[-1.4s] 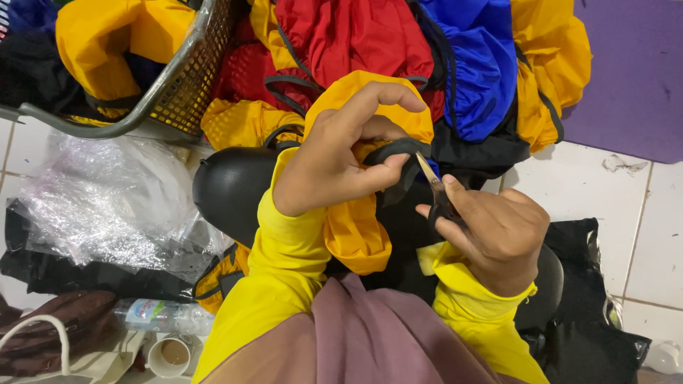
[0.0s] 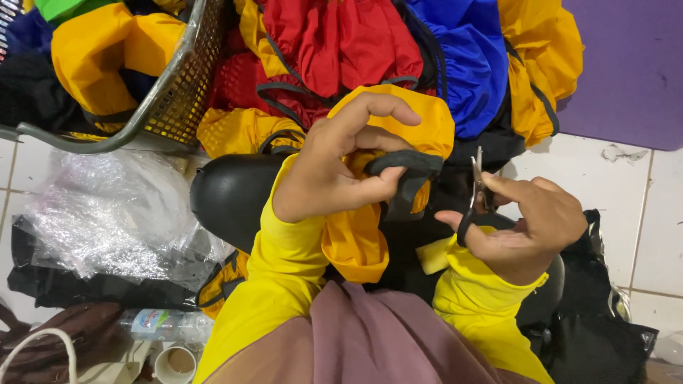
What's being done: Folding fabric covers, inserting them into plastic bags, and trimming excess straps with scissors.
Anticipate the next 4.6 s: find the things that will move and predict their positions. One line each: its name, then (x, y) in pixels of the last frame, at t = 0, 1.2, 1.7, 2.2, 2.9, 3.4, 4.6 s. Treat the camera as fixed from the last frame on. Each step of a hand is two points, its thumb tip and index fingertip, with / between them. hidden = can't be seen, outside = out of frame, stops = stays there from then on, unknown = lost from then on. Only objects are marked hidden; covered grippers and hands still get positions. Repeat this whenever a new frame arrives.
black-handled scissors: (476, 196) (457, 193) (446, 195) (449, 191) (454, 193) (461, 197) (512, 169)
yellow fabric cover with black strap: (382, 165) (384, 159) (379, 158) (379, 154) (388, 147) (398, 155) (436, 148)
left hand: (399, 168)/(408, 124) (408, 170)/(416, 126) (405, 162)/(415, 129) (404, 160)/(413, 131) (424, 166)/(424, 157) (425, 169)/(412, 157) (453, 205)/(413, 201)
right hand: (434, 206)/(485, 172) (414, 210)/(467, 180) (408, 214)/(455, 187) (417, 202)/(455, 181) (410, 216)/(463, 185) (409, 224)/(468, 182) (490, 167)/(500, 155)

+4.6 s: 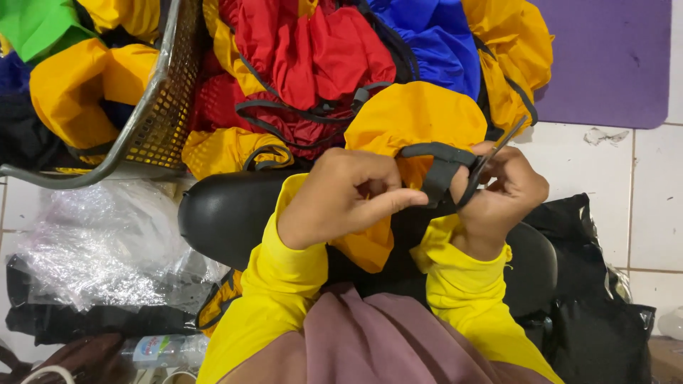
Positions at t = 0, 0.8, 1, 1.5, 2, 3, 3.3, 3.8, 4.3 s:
black-handled scissors: (486, 163) (450, 192) (442, 189) (444, 188) (442, 185) (447, 185) (447, 185) (465, 190) (455, 181)
yellow fabric cover with black strap: (408, 149) (374, 116) (369, 123) (378, 119) (368, 120) (373, 120) (373, 122) (366, 125) (364, 118)
left hand: (425, 204)/(388, 204) (425, 157)/(419, 147) (423, 154)/(417, 149) (427, 153)/(420, 149) (425, 154)/(418, 150) (429, 155)/(424, 150) (428, 154)/(422, 149) (423, 144)/(417, 139) (420, 148)/(418, 129)
right hand: (464, 163)/(473, 150) (405, 196)/(451, 169) (406, 189)/(447, 169) (410, 188)/(450, 168) (410, 180)/(448, 165) (416, 181)/(453, 164) (418, 178)/(452, 165) (413, 193)/(464, 162) (406, 182)/(454, 154)

